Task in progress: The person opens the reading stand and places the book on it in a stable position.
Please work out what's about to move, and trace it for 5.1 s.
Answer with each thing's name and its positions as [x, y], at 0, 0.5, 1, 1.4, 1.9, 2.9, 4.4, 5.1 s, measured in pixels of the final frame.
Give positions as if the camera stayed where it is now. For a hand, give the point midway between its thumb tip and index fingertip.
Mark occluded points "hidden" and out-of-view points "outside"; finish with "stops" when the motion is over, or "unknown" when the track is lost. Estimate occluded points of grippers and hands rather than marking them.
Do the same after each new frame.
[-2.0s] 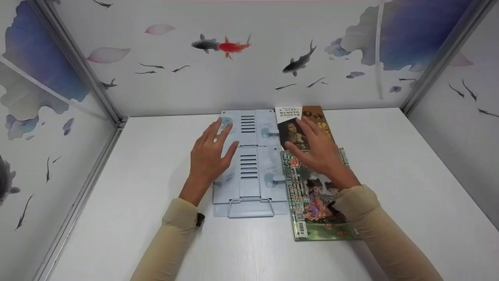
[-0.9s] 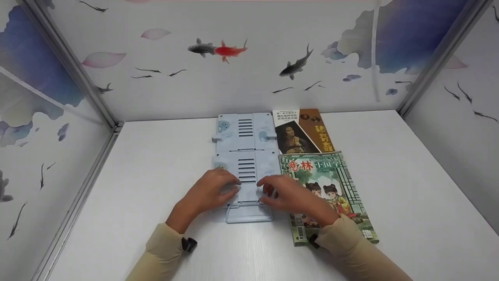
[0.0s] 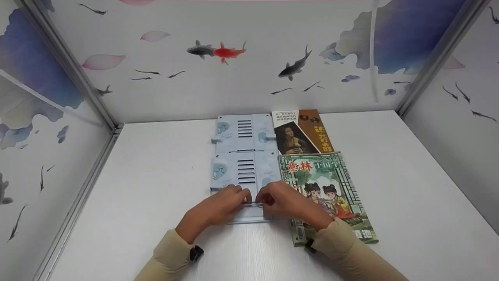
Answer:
light blue folding reading stand: [247, 183] [247, 183] [249, 180] [248, 178] [248, 180] [247, 174] stops
left hand: [251, 203] [248, 206] [247, 202] [248, 202] [248, 206] [240, 206] [219, 166] [223, 165]
right hand: [265, 205] [266, 203] [264, 202] [263, 201] [266, 206] [268, 202] [284, 168] [284, 165]

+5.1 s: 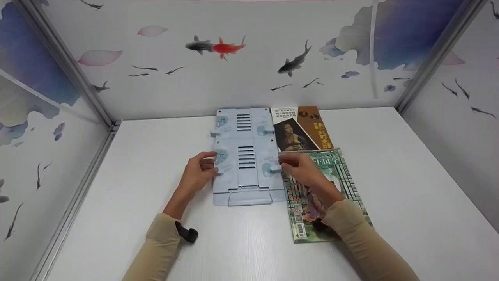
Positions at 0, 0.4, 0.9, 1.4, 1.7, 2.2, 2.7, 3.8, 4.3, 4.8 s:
light blue folding reading stand: [247, 169] [247, 164] [247, 158] [247, 158] [247, 159] [247, 162] [245, 165] [245, 171] stops
left hand: [222, 162] [221, 157] [219, 155] [218, 154] [216, 153] [214, 151] [214, 151] [215, 147] [216, 144] [220, 141]
right hand: [283, 162] [283, 160] [284, 155] [284, 155] [285, 153] [287, 152] [287, 159] [286, 180] [282, 185] [274, 193]

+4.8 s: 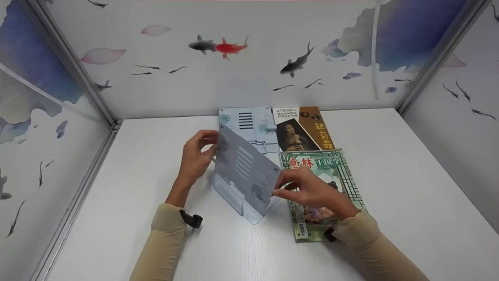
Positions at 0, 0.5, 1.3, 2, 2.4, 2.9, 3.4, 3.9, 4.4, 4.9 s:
light blue folding reading stand: [243, 171] [244, 170] [248, 171] [248, 171] [250, 172] [249, 173] [249, 173] [249, 174] [250, 173] [260, 173]
left hand: [222, 140] [229, 138] [246, 133] [246, 125] [261, 154] [261, 154] [262, 153] [261, 154] [263, 154] [281, 160]
right hand: [276, 193] [273, 197] [260, 205] [258, 205] [258, 205] [272, 188] [275, 194] [275, 193] stops

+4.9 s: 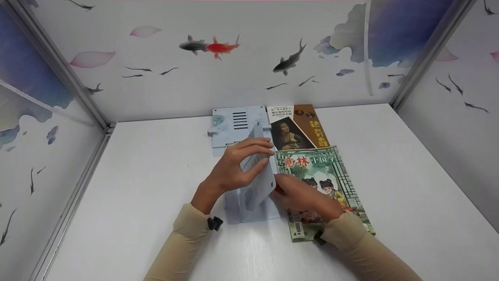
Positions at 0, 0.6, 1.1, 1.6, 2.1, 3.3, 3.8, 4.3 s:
left hand: [275, 160] [276, 158] [270, 152] [254, 145] [250, 146] [230, 152] [223, 159] [219, 165]
right hand: [270, 189] [268, 189] [267, 186] [259, 201] [255, 196] [272, 194] [283, 193] [292, 186]

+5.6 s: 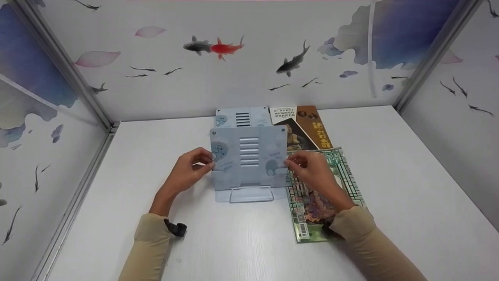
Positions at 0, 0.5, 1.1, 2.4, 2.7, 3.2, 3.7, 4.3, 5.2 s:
green illustrated magazine: [325, 192] [325, 192] [325, 192] [325, 192] [327, 192] [327, 192] [330, 192] [333, 187] [315, 145]
left hand: [218, 163] [219, 160] [222, 137] [297, 184] [298, 184] [301, 184] [304, 184] [309, 184] [283, 150]
right hand: [288, 163] [288, 161] [302, 158] [353, 179] [353, 179] [352, 181] [353, 180] [354, 173] [353, 140]

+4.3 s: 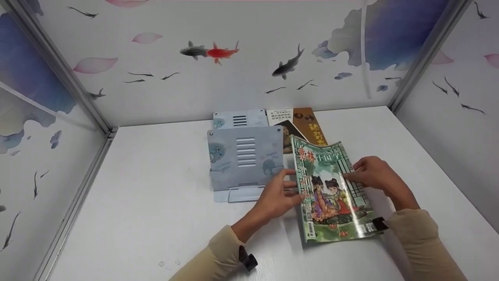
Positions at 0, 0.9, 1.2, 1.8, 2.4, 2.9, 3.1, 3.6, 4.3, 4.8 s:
green illustrated magazine: [329, 187] [311, 146] [302, 134] [287, 123] [285, 123] [285, 124] [284, 124] [285, 124] [286, 126] [287, 128]
left hand: [305, 185] [279, 151] [266, 142] [249, 136] [247, 138] [247, 138] [247, 139] [247, 137] stops
right hand: [350, 173] [349, 140] [344, 137] [330, 134] [325, 139] stops

